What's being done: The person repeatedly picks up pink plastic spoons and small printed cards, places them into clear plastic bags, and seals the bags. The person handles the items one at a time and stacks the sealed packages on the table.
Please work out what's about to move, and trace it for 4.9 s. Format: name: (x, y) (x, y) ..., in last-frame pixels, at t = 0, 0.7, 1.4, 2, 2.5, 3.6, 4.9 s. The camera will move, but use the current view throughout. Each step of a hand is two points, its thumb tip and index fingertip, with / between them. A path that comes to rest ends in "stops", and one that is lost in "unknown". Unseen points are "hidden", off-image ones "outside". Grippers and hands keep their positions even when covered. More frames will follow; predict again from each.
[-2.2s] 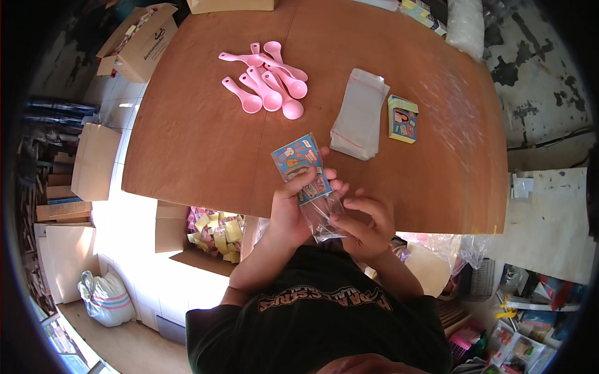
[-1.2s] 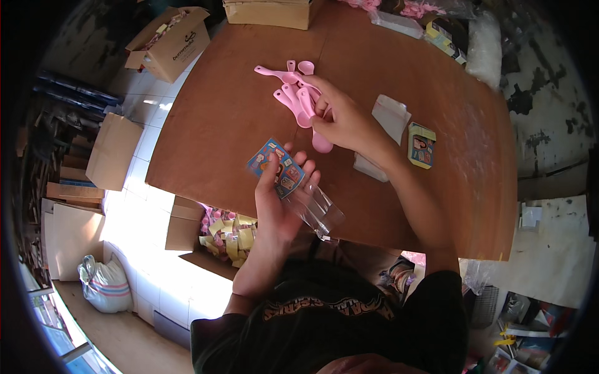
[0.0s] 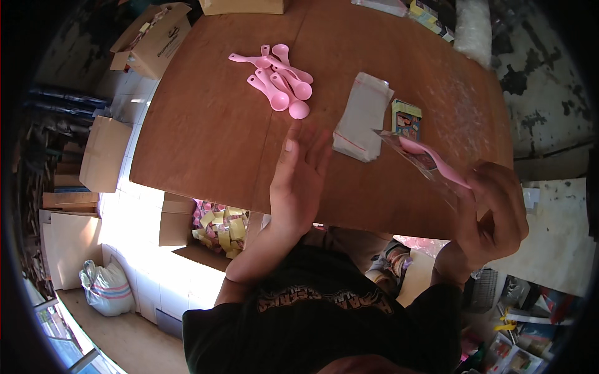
pink plastic spoon: (432, 160) (361, 200) (370, 202) (353, 167) (350, 166) (258, 240) hidden
small printed card: (404, 148) (354, 215) (367, 216) (349, 184) (343, 197) (253, 252) hidden
clear plastic bag: (423, 163) (367, 191) (379, 197) (354, 167) (345, 183) (257, 246) hidden
clear plastic bag: hidden hidden hidden hidden (365, 112) (359, 118) (333, 135)
left hand: (290, 135)/(314, 122) (363, 177)/(372, 162) (364, 187)/(373, 163) (341, 150)/(347, 140) (332, 152)/(335, 143) (250, 247)/(253, 227) (344, 139)/(350, 125)
right hand: (452, 169)/(457, 162) (388, 169)/(392, 157) (508, 154)/(505, 153) (367, 166)/(361, 152) (373, 160)/(368, 150) (358, 156)/(357, 150) (391, 140)/(389, 131)

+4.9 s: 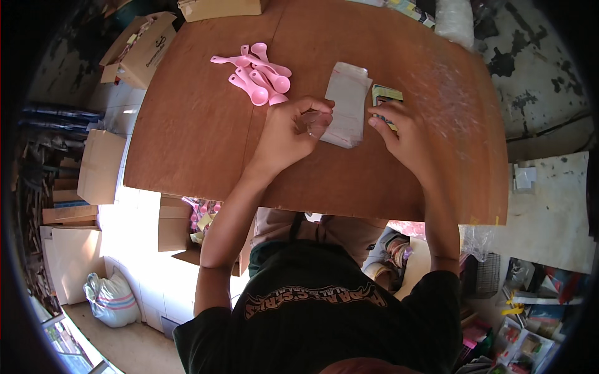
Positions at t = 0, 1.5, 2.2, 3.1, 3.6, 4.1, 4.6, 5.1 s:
pink plastic spoon: (272, 67) (272, 67) (272, 67) (337, 80) (342, 144) (343, 169) (357, 184) (354, 162)
small printed card: (387, 105) (339, 158) (299, 181) (304, 187) (329, 190) (336, 196) (338, 199) (335, 182)
clear plastic bag: (315, 122) (345, 151) (303, 164) (308, 168) (334, 173) (341, 183) (359, 179) (348, 164)
left hand: (326, 125)/(332, 112) (351, 152)/(354, 137) (320, 172)/(322, 135) (322, 165)/(316, 130) (330, 145)/(343, 153) (336, 172)/(343, 160) (339, 179)/(358, 155) (331, 153)/(336, 116)
right hand: (375, 124)/(373, 115) (369, 149)/(367, 142) (322, 147)/(316, 143) (337, 80)/(349, 39) (350, 130)/(350, 117) (354, 159)/(357, 154) (390, 150)/(391, 146) (419, 112)/(420, 98)

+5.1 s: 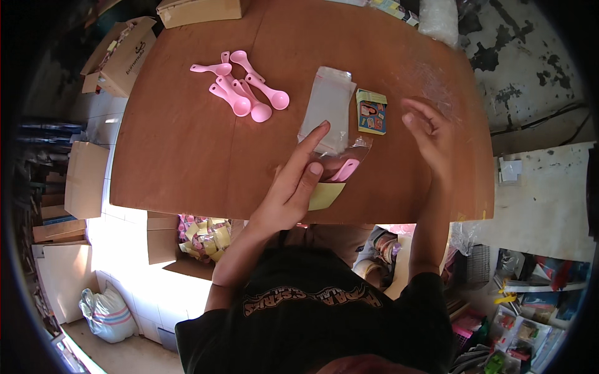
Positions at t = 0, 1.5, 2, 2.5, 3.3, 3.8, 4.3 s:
pink plastic spoon: (342, 174) (325, 159) (325, 157) (324, 157) hidden hidden hidden
small printed card: (324, 194) (310, 182) (310, 183) (308, 183) hidden hidden hidden
clear plastic bag: (336, 176) (311, 172) (311, 175) (309, 176) hidden hidden hidden
clear plastic bag: hidden (327, 108) (327, 108) (327, 108) (325, 111) (316, 192) (300, 169)
left hand: (318, 166)/(321, 127) (294, 152)/(297, 143) (284, 159)/(298, 151) (299, 171)/(299, 154) (264, 268)/(275, 256) (306, 192)/(309, 182) (294, 156)/(295, 141)
right hand: (405, 116)/(405, 101) (336, 152)/(330, 146) (339, 155)/(329, 155) (326, 171)/(327, 155) (333, 133)/(335, 130) (361, 144)/(360, 135) (400, 132)/(401, 126)

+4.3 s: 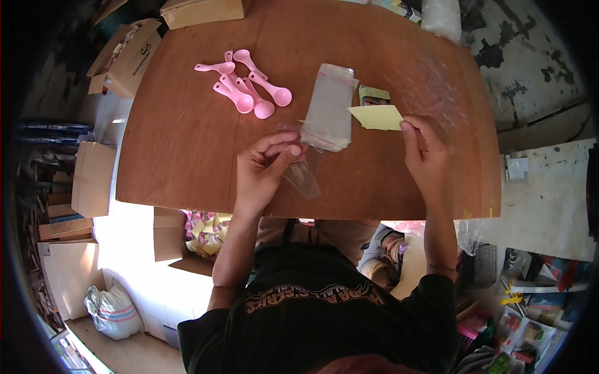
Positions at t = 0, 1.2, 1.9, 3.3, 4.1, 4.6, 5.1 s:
pink plastic spoon: (270, 88) (270, 88) (270, 88) (261, 81) (306, 133) (309, 167) (335, 187)
small printed card: (376, 117) (327, 180) (325, 173) (262, 200) (295, 190) (295, 201) (321, 223)
clear plastic bag: (301, 164) (334, 169) (333, 161) (273, 176) (302, 175) (305, 183) (329, 202)
left hand: (296, 150)/(297, 136) (336, 173)/(338, 153) (333, 155)/(337, 133) (286, 181)/(274, 147) (316, 176)/(305, 136) (299, 154)/(307, 141) (324, 167)/(332, 153)
right hand: (402, 127)/(404, 121) (355, 168)/(348, 159) (353, 168)/(343, 151) (271, 90)/(270, 83) (316, 128)/(320, 93) (320, 151)/(317, 141) (340, 163)/(343, 155)

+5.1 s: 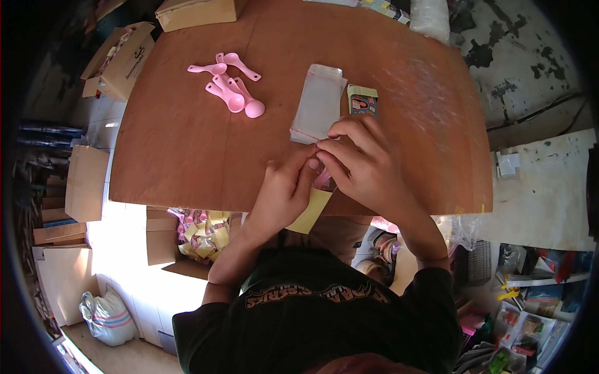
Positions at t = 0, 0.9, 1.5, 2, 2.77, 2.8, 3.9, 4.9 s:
pink plastic spoon: (323, 179) (327, 148) (320, 142) (315, 136) (319, 141) (319, 142) (308, 162) hidden
small printed card: (310, 210) (313, 176) (310, 168) (308, 162) (312, 170) (310, 171) (299, 189) hidden
clear plastic bag: (317, 194) (320, 156) (325, 113) (311, 143) (312, 160) (311, 161) (298, 182) hidden
left hand: (312, 161)/(320, 147) (300, 147)/(302, 122) (325, 155)/(303, 96) (319, 145)/(311, 119) (292, 139)/(295, 130) (291, 140)/(295, 131) (292, 184)/(287, 155) (301, 153)/(296, 131)
right hand: (328, 156)/(331, 148) (417, 94)/(418, 88) (339, 114)/(338, 110) (327, 140)/(323, 131) (332, 141)/(329, 132) (333, 142)/(330, 132) (320, 182)/(320, 163) (318, 139)/(324, 137)

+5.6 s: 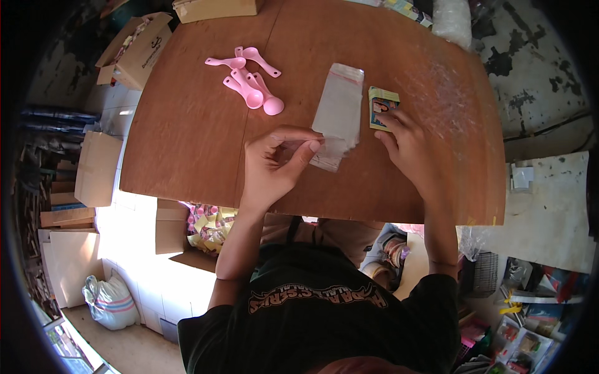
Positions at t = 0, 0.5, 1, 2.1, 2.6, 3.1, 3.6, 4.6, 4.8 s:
pink plastic spoon: (261, 62) (261, 62) (261, 62) (261, 62) (261, 62) (261, 62) (312, 55) (350, 137) (337, 144)
small printed card: (384, 108) (382, 110) (365, 123) (322, 167) (298, 158) (268, 182) (276, 182) (309, 191) (314, 188)
clear plastic bag: (316, 146) (290, 135) (311, 171) (329, 157) (310, 152) (273, 159) (281, 158) (319, 175) (324, 172)
left hand: (318, 147)/(318, 135) (286, 130)/(291, 122) (322, 151)/(325, 145) (336, 163)/(340, 147) (334, 158)/(331, 125) (281, 171)/(275, 147) (286, 168)/(280, 142) (322, 180)/(318, 150) (327, 178)/(323, 148)
right hand: (380, 135)/(378, 122) (394, 130)/(394, 122) (402, 127)/(401, 120) (350, 166)/(343, 154) (339, 170)/(332, 159) (269, 67)/(275, 59) (322, 65)/(320, 60) (369, 126)/(367, 114) (351, 133)/(353, 112)

